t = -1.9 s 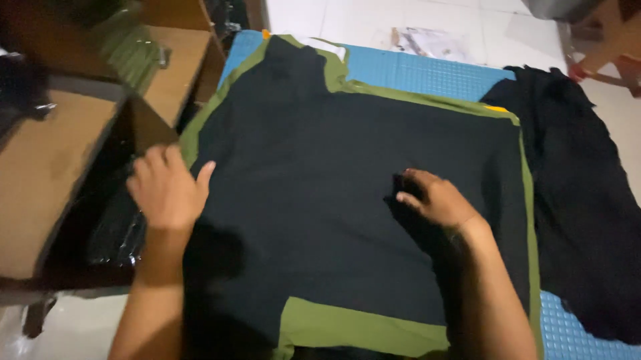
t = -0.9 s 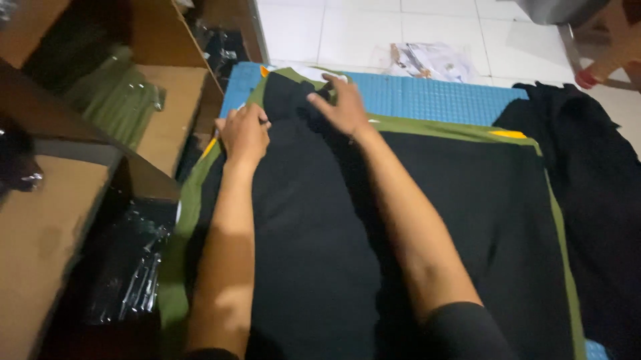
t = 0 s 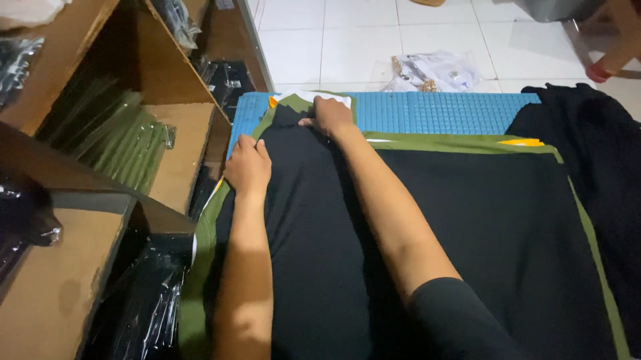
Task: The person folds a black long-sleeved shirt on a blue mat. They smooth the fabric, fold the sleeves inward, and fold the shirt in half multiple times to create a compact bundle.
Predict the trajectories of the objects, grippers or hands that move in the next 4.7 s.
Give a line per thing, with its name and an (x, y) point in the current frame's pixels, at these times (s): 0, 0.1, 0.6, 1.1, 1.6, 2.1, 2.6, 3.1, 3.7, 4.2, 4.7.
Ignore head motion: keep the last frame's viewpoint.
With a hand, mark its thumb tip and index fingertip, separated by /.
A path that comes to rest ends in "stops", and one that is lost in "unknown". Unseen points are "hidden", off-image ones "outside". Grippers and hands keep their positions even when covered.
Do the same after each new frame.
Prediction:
black T-shirt: (366, 260) (364, 258) (368, 262) (390, 276) (390, 281) (395, 283) (400, 288) (407, 296) stops
left hand: (259, 143)/(253, 150) (262, 145)/(253, 149) (262, 145)/(254, 148) (298, 191)/(284, 180) outside outside outside (231, 354)/(199, 355) (311, 329)/(308, 283) (459, 241)/(453, 204) (462, 244)/(450, 204)
right hand: (299, 125)/(317, 111) (311, 125)/(320, 105) (437, 194)/(447, 162) (521, 247)/(538, 221) outside outside outside outside outside/(582, 334) (474, 249)/(481, 215) (529, 211)/(546, 187)

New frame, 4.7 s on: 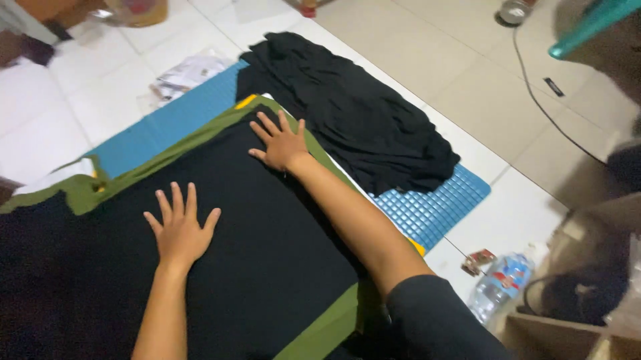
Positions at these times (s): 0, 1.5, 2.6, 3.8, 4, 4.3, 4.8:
black T-shirt: hidden (235, 142) (203, 281) (204, 273) (215, 266) (197, 246) (191, 264)
left hand: (217, 211)/(192, 188) (82, 277)/(148, 243) outside outside outside outside (106, 350)/outside
right hand: (250, 151)/(253, 125) (238, 197)/(235, 157) (213, 214)/(230, 194) (259, 177)/(269, 158) (270, 142)/(267, 136) (277, 114)/(284, 95) (278, 205)/(309, 182)

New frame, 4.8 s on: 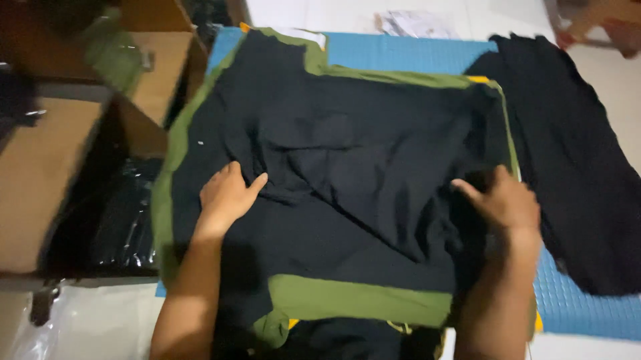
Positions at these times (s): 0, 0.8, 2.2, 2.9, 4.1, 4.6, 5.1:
black T-shirt: (356, 170) (352, 202) (335, 172) (340, 178) (351, 162) (357, 166) (340, 178)
left hand: (265, 175)/(237, 179) (176, 205)/(156, 197) (242, 66)/(222, 61) (222, 46)/(218, 49) (258, 193)/(239, 194) (190, 199)/(186, 199) (220, 222)/(209, 215)
right hand: (454, 183)/(492, 187) (520, 290)/(530, 272) (464, 88)/(470, 81) (504, 72)/(507, 73) (505, 268)/(516, 270) (576, 286)/(551, 274) (429, 249)/(435, 231)

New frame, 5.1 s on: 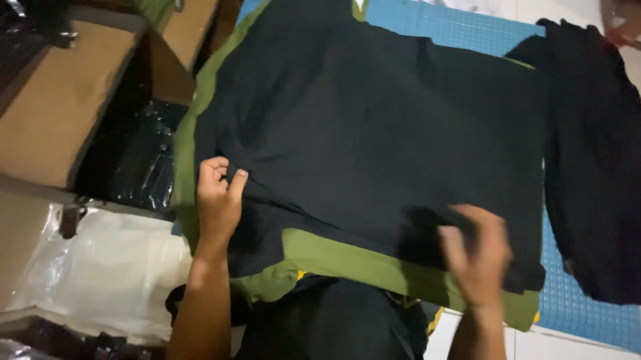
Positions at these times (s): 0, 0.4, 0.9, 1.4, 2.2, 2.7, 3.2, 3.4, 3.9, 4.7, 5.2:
black T-shirt: (366, 145) (368, 147) (365, 149) (375, 148) (378, 146) (369, 144) (374, 148) (371, 148) (366, 140) (359, 138) (371, 128)
left hand: (240, 172)/(230, 164) (237, 192)/(241, 168) (178, 193)/(189, 180) (235, 149)/(225, 140) (196, 144)/(186, 138) (232, 222)/(206, 192) (206, 224)/(200, 206) (209, 207)/(193, 200) (218, 168)/(187, 153) (348, 69)/(337, 38) (329, 44)/(310, 11)
right hand: (447, 227)/(456, 210) (282, 217)/(281, 196) (208, 291)/(215, 280) (255, 82)/(232, 56) (253, 103)/(246, 80) (308, 230)/(289, 206) (267, 274)/(276, 268) (318, 268)/(309, 243) (531, 263)/(547, 257) (523, 78)/(544, 74) (531, 62)/(575, 32)

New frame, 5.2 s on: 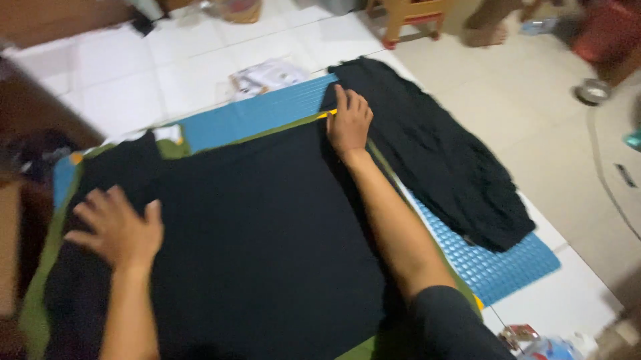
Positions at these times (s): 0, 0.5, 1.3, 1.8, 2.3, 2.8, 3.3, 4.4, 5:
black T-shirt: (240, 250) (138, 208) stops
black T-shirt: hidden hidden hidden hidden (431, 151) (444, 155) (427, 153) (408, 184) (266, 261)
left hand: (150, 204)/(110, 190) (126, 222)/(94, 204) outside outside (317, 226)/(312, 192) (393, 213)/(382, 178) (392, 221)/(393, 185) (386, 279)/(383, 272) (13, 351)/(60, 330)
right hand: (331, 116)/(339, 88) (315, 142)/(329, 121) (358, 245)/(367, 208) (389, 281)/(399, 243) (468, 232)/(484, 215) (496, 233)/(490, 247) (472, 199)/(495, 188) (432, 194)/(444, 156) (397, 200)/(394, 189)

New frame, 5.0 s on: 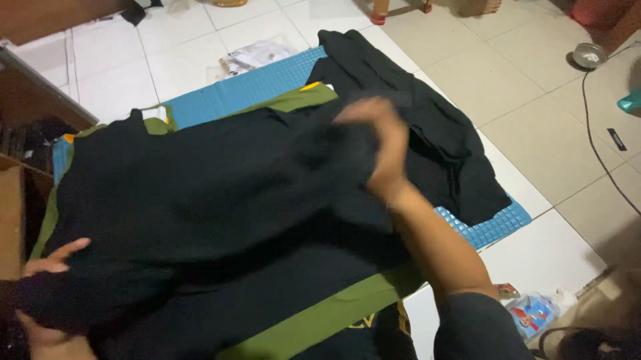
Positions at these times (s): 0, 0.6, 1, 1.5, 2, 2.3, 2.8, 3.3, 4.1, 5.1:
black T-shirt: (240, 205) (248, 227) (249, 218) (247, 223) (240, 231) (230, 244) (253, 234) (246, 232) (256, 234) (247, 244)
left hand: (28, 285)/(68, 272) (175, 242)/(173, 230) (191, 247)/(189, 235) (189, 246)/(188, 234) (176, 261)/(166, 248) (244, 307)/(244, 298) (107, 274)/(107, 276) (107, 291)/(105, 314) (138, 242)/(137, 245) (164, 233)/(157, 221)
right hand: (343, 133)/(343, 126) (308, 156)/(310, 128) (332, 89)/(330, 81) (330, 68)/(330, 65) (270, 149)/(269, 121) (274, 183)/(277, 169) (338, 123)/(356, 131) (358, 103)/(353, 97) (337, 153)/(350, 149) (299, 179)/(297, 180)

